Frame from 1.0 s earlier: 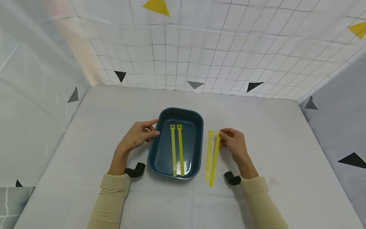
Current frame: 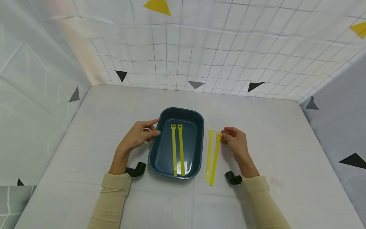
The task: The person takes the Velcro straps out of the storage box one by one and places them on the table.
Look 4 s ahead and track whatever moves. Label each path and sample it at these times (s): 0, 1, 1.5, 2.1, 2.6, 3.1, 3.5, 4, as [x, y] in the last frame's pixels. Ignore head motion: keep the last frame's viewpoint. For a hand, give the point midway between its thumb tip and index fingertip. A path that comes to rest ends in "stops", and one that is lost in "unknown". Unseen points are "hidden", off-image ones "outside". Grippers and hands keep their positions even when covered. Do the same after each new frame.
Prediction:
right hand: [227, 131] [229, 126] [225, 121] [219, 115] [215, 115] [211, 116] [208, 116] [204, 115]

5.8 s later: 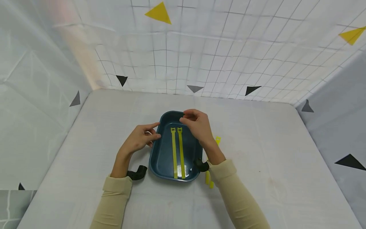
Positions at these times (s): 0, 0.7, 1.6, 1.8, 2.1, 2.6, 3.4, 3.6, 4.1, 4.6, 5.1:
yellow Velcro strap: [174, 153] [174, 153] [174, 153] [174, 153] [174, 153] [175, 153] [174, 153] [173, 153] [174, 151] [173, 149] [171, 145]
right hand: [186, 116] [179, 118] [177, 125] [177, 125] [177, 127] [177, 129] [176, 131] [177, 132] [177, 128] [177, 125] [176, 125]

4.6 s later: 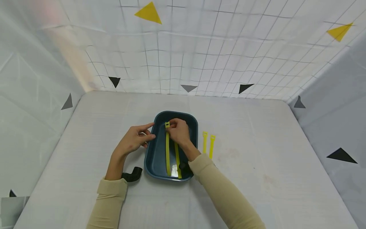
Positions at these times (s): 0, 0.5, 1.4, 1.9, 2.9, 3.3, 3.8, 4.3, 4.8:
yellow Velcro strap: [168, 149] [165, 145] [164, 141] [163, 140] [175, 138] [182, 137] [188, 136] [196, 137] [206, 139]
right hand: [171, 125] [170, 124] [169, 121] [168, 119] [179, 115] [185, 114] [192, 112] [199, 114] [207, 115]

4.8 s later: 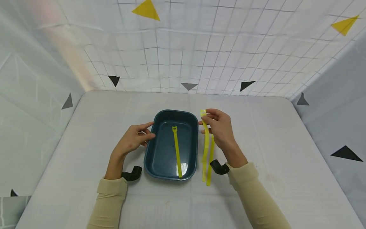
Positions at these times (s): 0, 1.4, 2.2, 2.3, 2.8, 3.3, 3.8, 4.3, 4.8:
yellow Velcro strap: [206, 138] [224, 155] [222, 160] stops
right hand: [207, 113] [226, 132] [228, 136] [228, 136] [230, 137] [232, 136] [231, 127] [222, 123] [208, 122]

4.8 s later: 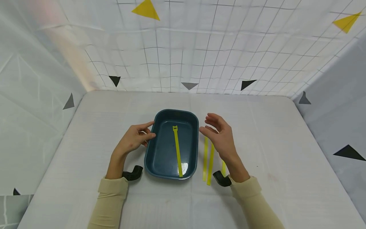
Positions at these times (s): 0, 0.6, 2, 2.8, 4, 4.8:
right hand: [208, 121] [191, 122] [180, 116] [172, 124] [172, 128] [173, 131]

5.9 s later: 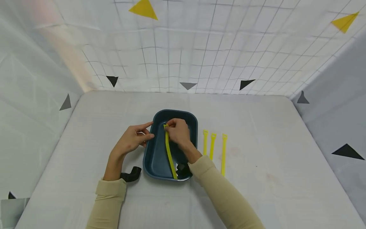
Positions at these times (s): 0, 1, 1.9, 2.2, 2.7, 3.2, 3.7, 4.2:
yellow Velcro strap: [169, 151] [176, 145] [188, 146] [195, 147] [205, 147] [214, 151] [221, 153] [226, 156]
right hand: [169, 126] [178, 116] [190, 115] [198, 115] [208, 115] [217, 120] [225, 123] [229, 125]

